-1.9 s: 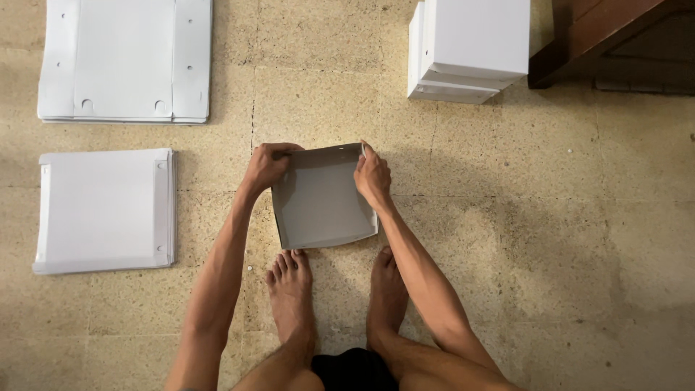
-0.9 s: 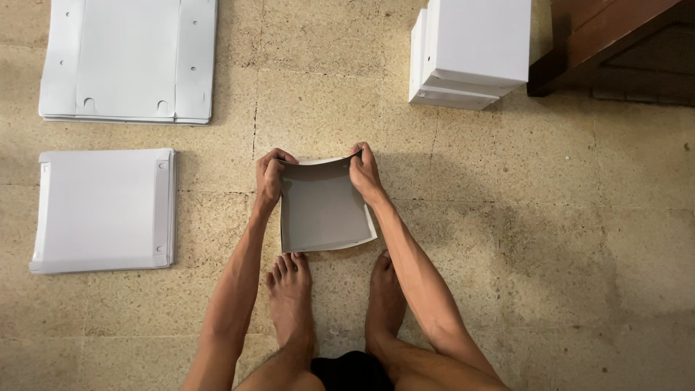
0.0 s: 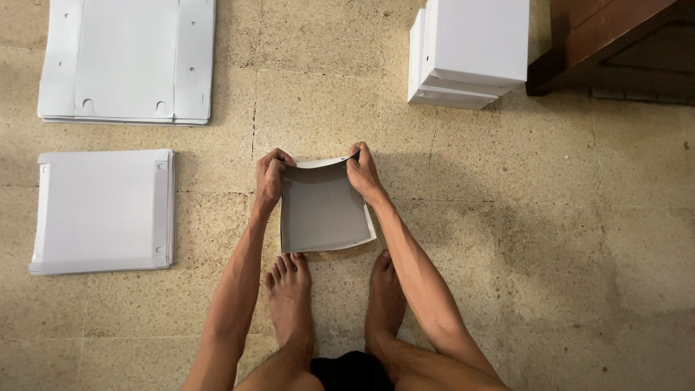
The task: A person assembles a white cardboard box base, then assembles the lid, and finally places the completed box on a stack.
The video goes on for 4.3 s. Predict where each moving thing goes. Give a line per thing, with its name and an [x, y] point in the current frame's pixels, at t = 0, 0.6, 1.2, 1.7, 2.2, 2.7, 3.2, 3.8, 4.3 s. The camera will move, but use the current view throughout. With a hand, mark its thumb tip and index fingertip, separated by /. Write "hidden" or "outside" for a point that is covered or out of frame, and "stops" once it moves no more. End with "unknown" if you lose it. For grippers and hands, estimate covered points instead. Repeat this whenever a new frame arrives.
left hand: [283, 167]/[295, 165] [284, 166]/[293, 160] [286, 178]/[292, 163] [287, 175]/[290, 163] [285, 184]/[260, 154] [280, 247]/[281, 256] [280, 245]/[279, 254] [169, 183]/[152, 166] [168, 167]/[158, 152]
right hand: [352, 163]/[351, 156] [353, 162]/[354, 153] [358, 163]/[350, 157] [357, 162]/[352, 159] [367, 156]/[372, 143] [367, 235]/[374, 248] [368, 234]/[375, 244] [384, 249]/[383, 247] [380, 246]/[381, 245]

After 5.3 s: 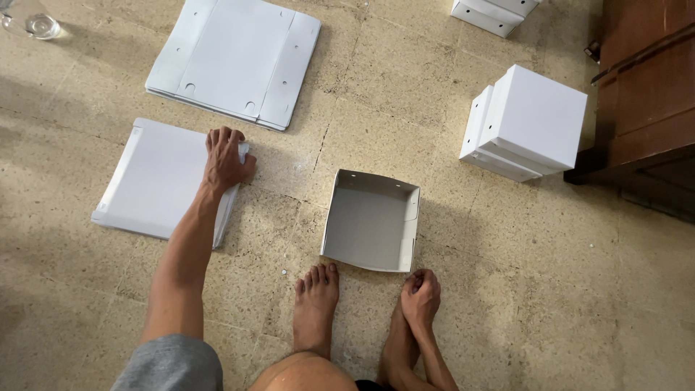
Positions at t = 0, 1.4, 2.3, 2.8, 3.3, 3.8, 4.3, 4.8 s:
cardboard box base: [371, 222] [371, 222] [371, 222] [372, 221] [358, 181] [392, 131] [360, 166] [353, 144]
cardboard box lid: [170, 180] [166, 181] [48, 175] [112, 140] [186, 100] [369, 207] [435, 261] [430, 257]
left hand: [249, 157]/[241, 140] [233, 147]/[237, 127] [10, 131]/outside unknown
right hand: [414, 279]/[416, 277] [415, 280]/[415, 278] [400, 278]/[418, 254] [387, 277]/[411, 249] [366, 242]/[388, 223] [485, 231]/[455, 218] [487, 245]/[481, 253] [484, 243]/[477, 247]

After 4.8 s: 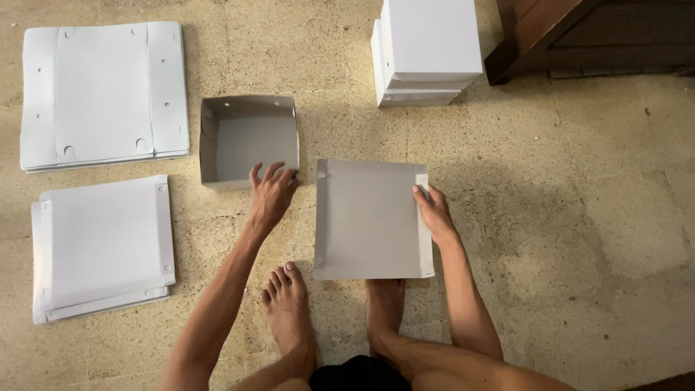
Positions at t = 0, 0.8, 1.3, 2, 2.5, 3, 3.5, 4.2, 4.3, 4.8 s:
cardboard box base: [250, 141] [254, 122] stops
cardboard box lid: [372, 219] [328, 222] [317, 227] [315, 231] [312, 232] stops
left hand: [301, 182]/[297, 174] [364, 163]/[369, 159] [350, 170]/[356, 168] [354, 179]/[349, 169] [348, 184]/[349, 187] [349, 190]/[350, 189] stops
right hand: [414, 186]/[411, 191] [375, 174]/[371, 176] [365, 177]/[360, 182] [364, 180]/[357, 189] [351, 181]/[350, 186] [350, 183]/[350, 183] [350, 181]/[348, 182] [347, 183]/[348, 184] [348, 181]/[348, 184] [353, 183]/[346, 183]

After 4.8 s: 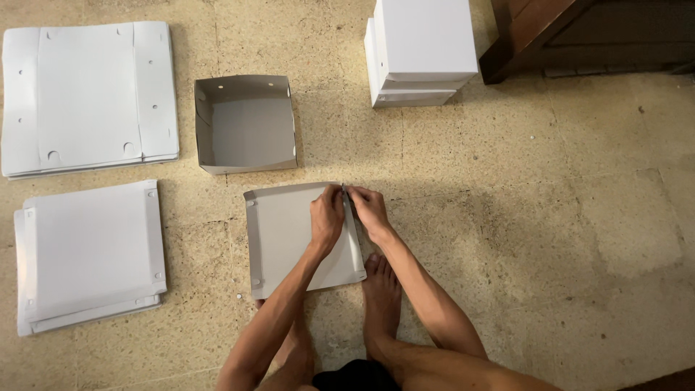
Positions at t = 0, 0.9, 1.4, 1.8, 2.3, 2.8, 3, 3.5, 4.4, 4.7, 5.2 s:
cardboard box lid: [303, 239] [302, 239] [301, 239] [299, 241] [298, 245] [297, 244] [296, 245] stops
left hand: [340, 194]/[343, 192] [342, 195]/[344, 192] [341, 195]/[341, 188] [337, 191]/[339, 189] [334, 194]/[336, 197] [339, 196]/[339, 198] [339, 197]/[339, 197] [327, 204]/[331, 200] [330, 199]/[332, 200] [324, 201]/[325, 203] [326, 202]/[326, 205]
right hand: [348, 186]/[341, 186] [345, 197]/[343, 190] [344, 200]/[343, 191] [343, 200]/[339, 191] [339, 202]/[335, 194] [340, 205]/[334, 194] [341, 210]/[333, 196] [338, 206]/[333, 194] [330, 201]/[333, 198] [332, 199]/[335, 202] [333, 199]/[337, 203]

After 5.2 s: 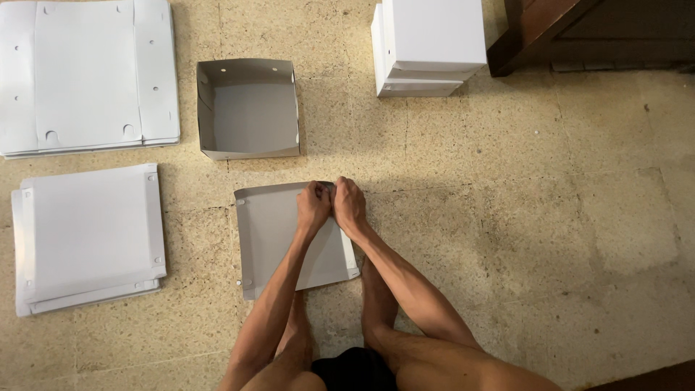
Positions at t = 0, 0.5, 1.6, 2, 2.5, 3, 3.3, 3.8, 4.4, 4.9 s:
cardboard box lid: [294, 239] [295, 239] [295, 239] [314, 219] [320, 220] [339, 181] [336, 178] [318, 176] [304, 188] [288, 192]
left hand: [327, 191]/[327, 194] [327, 190]/[327, 193] [326, 193]/[328, 195] [327, 200]/[329, 203] [341, 217]/[339, 214] [371, 224]/[354, 204] [384, 216]/[362, 183] [339, 229]/[346, 215] [354, 222]/[349, 228] [341, 226]/[334, 229]
right hand: [334, 188]/[338, 193] [332, 191]/[340, 198] [334, 195]/[339, 204] [370, 200]/[374, 209] [363, 189]/[366, 187] [377, 211]/[386, 225] [396, 171]/[401, 177] [375, 202]/[377, 205] [356, 214]/[361, 219] [342, 225]/[345, 227]

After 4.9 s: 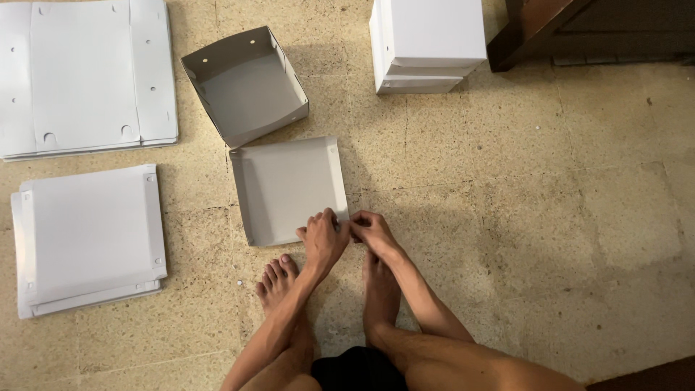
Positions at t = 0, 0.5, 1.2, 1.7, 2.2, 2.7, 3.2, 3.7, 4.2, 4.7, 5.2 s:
cardboard box lid: [289, 191] [284, 198] [276, 191] [278, 192] [280, 191] [277, 185] [276, 186] [279, 189] [275, 187] [278, 188] [273, 183]
left hand: [343, 225]/[335, 228] [333, 229]/[334, 234] [333, 218]/[332, 225] [333, 218]/[333, 226] [334, 219]/[335, 223] [330, 217]/[332, 218] [332, 218]/[335, 216] [334, 223]/[335, 216] [333, 221]/[333, 215] [336, 214]/[334, 213] [327, 212]/[328, 220]
right hand: [343, 224]/[346, 226] [337, 230]/[339, 231] [334, 219]/[335, 220] [330, 220]/[336, 223] [334, 218]/[338, 220] [333, 216]/[336, 220] [334, 214]/[336, 214] [335, 217]/[339, 219] [330, 217]/[335, 217] stops

